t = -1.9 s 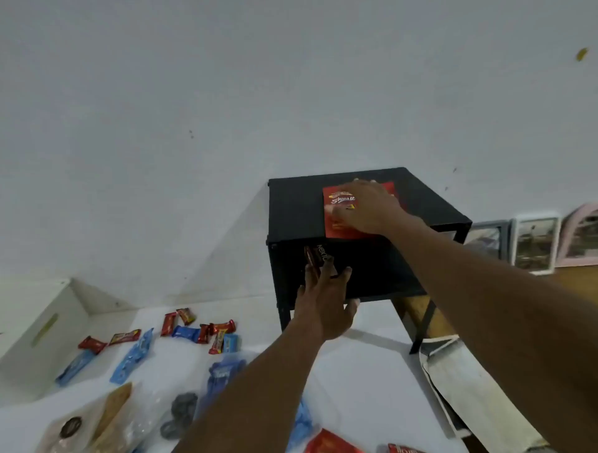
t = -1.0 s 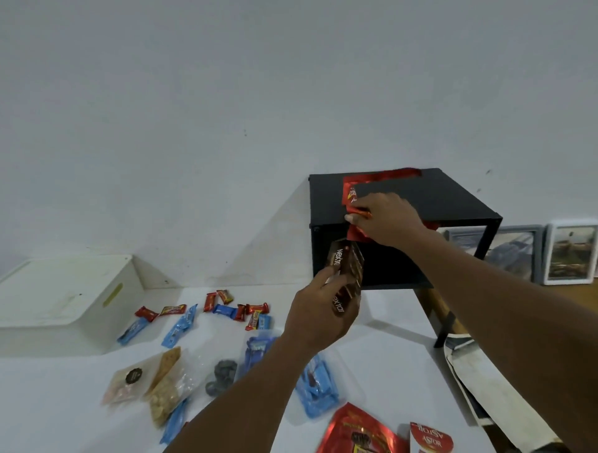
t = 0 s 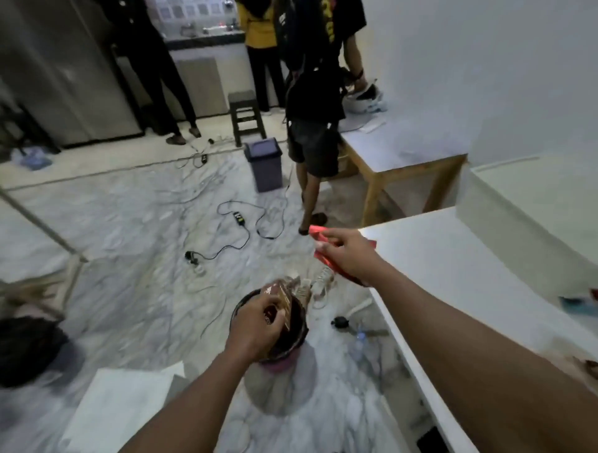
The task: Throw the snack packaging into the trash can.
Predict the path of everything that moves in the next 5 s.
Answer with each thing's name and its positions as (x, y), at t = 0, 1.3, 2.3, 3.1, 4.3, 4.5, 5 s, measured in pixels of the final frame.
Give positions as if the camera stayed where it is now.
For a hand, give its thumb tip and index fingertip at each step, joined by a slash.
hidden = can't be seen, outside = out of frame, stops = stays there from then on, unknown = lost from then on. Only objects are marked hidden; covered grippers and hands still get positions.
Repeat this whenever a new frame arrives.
red snack pouch with torn top: (340, 254) (268, 290) hidden hidden hidden hidden hidden
red snack pouch with torn top: hidden hidden outside outside (270, 296) (245, 302) (259, 321)
red and white Astor box: hidden hidden hidden hidden (338, 311) (288, 323) (278, 319)
left hand: (284, 313)/(284, 303) (312, 286)/(315, 282) outside outside (276, 316)/(277, 304) (249, 312)/(251, 307) (266, 317)/(261, 319)
right hand: (317, 249)/(315, 240) (321, 286)/(322, 287) unknown

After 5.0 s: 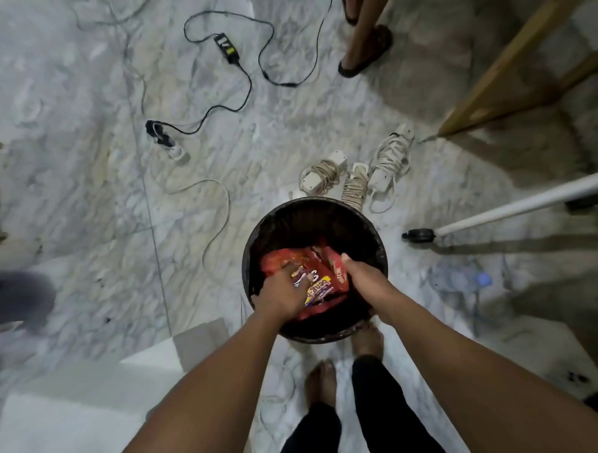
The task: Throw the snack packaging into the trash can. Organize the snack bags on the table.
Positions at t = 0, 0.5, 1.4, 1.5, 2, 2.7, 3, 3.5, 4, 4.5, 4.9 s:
red snack pouch with torn top: (301, 278) outside hidden hidden hidden hidden hidden hidden hidden hidden hidden
left hand: (316, 274)/(302, 267) outside unknown
right hand: (339, 253)/(333, 267) outside unknown

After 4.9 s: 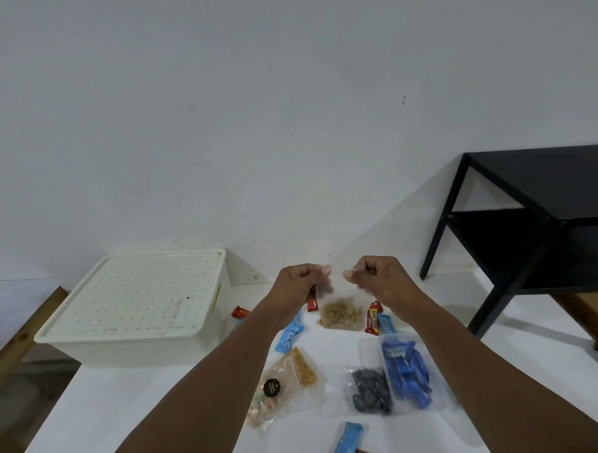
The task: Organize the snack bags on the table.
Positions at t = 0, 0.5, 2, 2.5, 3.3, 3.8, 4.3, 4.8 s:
clear bag of pale yellow snacks: (341, 307) (358, 300) (339, 288) (345, 288) (355, 292) (355, 298) (363, 271) (366, 276)
left hand: (330, 269)/(331, 278) (337, 266)/(330, 258) (333, 251)/(328, 262) (342, 259)/(348, 270) (341, 280)/(345, 283) (344, 279)/(349, 281) (349, 263)/(352, 260) (339, 286)/(336, 285)
right hand: (344, 272)/(354, 283) (355, 258)/(347, 254) (362, 246)/(362, 254) (357, 237)/(355, 246) (369, 262)/(368, 249) (375, 280)/(373, 271) (381, 261)/(381, 256) (372, 281)/(369, 277)

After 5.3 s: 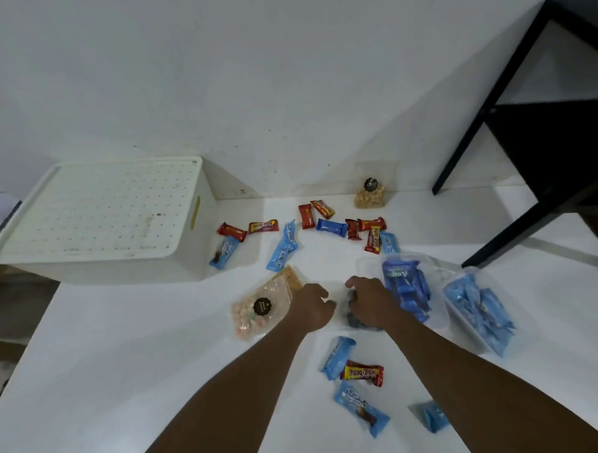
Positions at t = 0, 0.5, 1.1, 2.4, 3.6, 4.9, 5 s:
clear bag of dark cookies: (355, 313) (360, 323) (326, 257) (355, 233) (351, 249) (364, 236) (359, 238)
left hand: (337, 300)/(328, 296) (325, 307)/(308, 298) (342, 211)/(339, 214) (346, 177)/(343, 184) (354, 188)/(347, 195) (363, 205)/(356, 213) (371, 210)/(368, 217)
right hand: (352, 301)/(347, 286) (354, 301)/(346, 296) (361, 241)/(351, 227) (397, 178)/(400, 194) (379, 174)/(373, 197) (374, 181)/(382, 189) (375, 180)/(370, 203)

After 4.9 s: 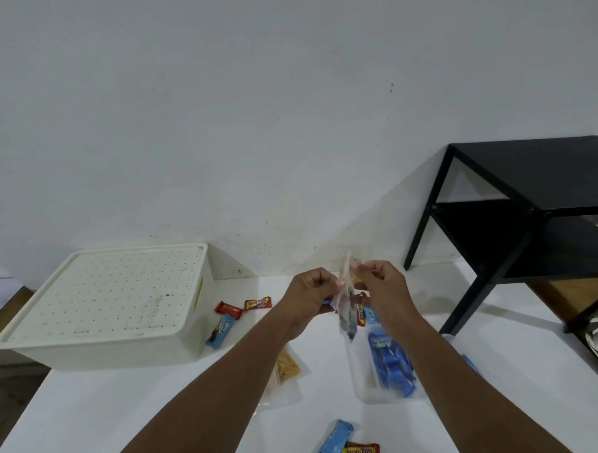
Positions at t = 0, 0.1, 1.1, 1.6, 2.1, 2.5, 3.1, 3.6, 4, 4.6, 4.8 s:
clear bag of dark cookies: (347, 308) (343, 310) (343, 299) (341, 282) (338, 263) (337, 274) stops
clear bag of pink snacks: (270, 388) (270, 388) (270, 388) (270, 388) (270, 388) (270, 388) (253, 385) (293, 302) (329, 288) (348, 303) (348, 304)
left hand: (343, 283)/(338, 289) (350, 286)/(347, 292) (331, 292)/(336, 287) (318, 267)/(325, 269) (325, 253)/(317, 248) (305, 301)/(303, 298) (251, 388)/(258, 374) (284, 281)/(280, 287) (318, 254)/(319, 263) (327, 268)/(330, 275) (335, 270)/(334, 277)
right hand: (350, 264)/(357, 270) (351, 263)/(349, 280) (354, 262)/(350, 270) (357, 279)/(353, 272) (351, 259)/(355, 252) (332, 293)/(330, 292) (279, 391)/(276, 396) (312, 274)/(318, 281) (345, 263)/(346, 272) (352, 266)/(350, 272) (346, 265)/(345, 269)

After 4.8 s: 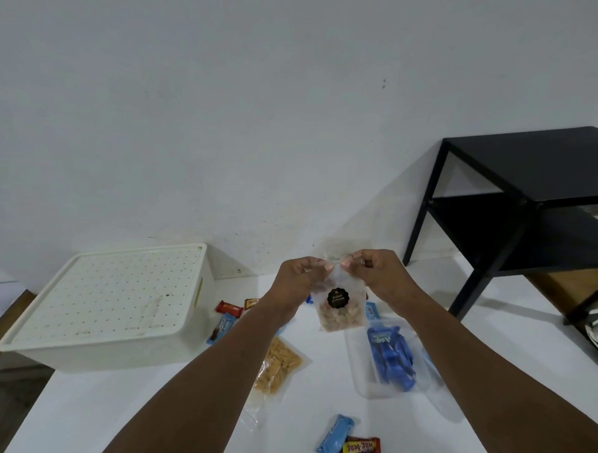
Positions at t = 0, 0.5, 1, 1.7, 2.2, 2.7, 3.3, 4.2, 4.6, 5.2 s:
clear bag of pink snacks: (339, 298) (339, 294) (338, 293) (329, 287) (338, 291) (336, 291) (336, 291) (342, 279) (332, 272) (327, 277)
left hand: (331, 266)/(330, 273) (325, 268)/(324, 271) (329, 264)/(325, 269) (309, 256)/(311, 262) (325, 261)/(328, 279) (331, 270)/(336, 285) (334, 272)/(335, 281) (327, 286)/(330, 284) (319, 275)/(325, 276) (328, 253)/(327, 255)
right hand: (342, 261)/(341, 266) (356, 258)/(356, 267) (340, 258)/(341, 262) (351, 251)/(351, 264) (351, 249)/(344, 265) (344, 249)/(346, 254) (346, 257)/(343, 271) (356, 251)/(358, 266) (341, 256)/(340, 258) (337, 255)/(339, 263)

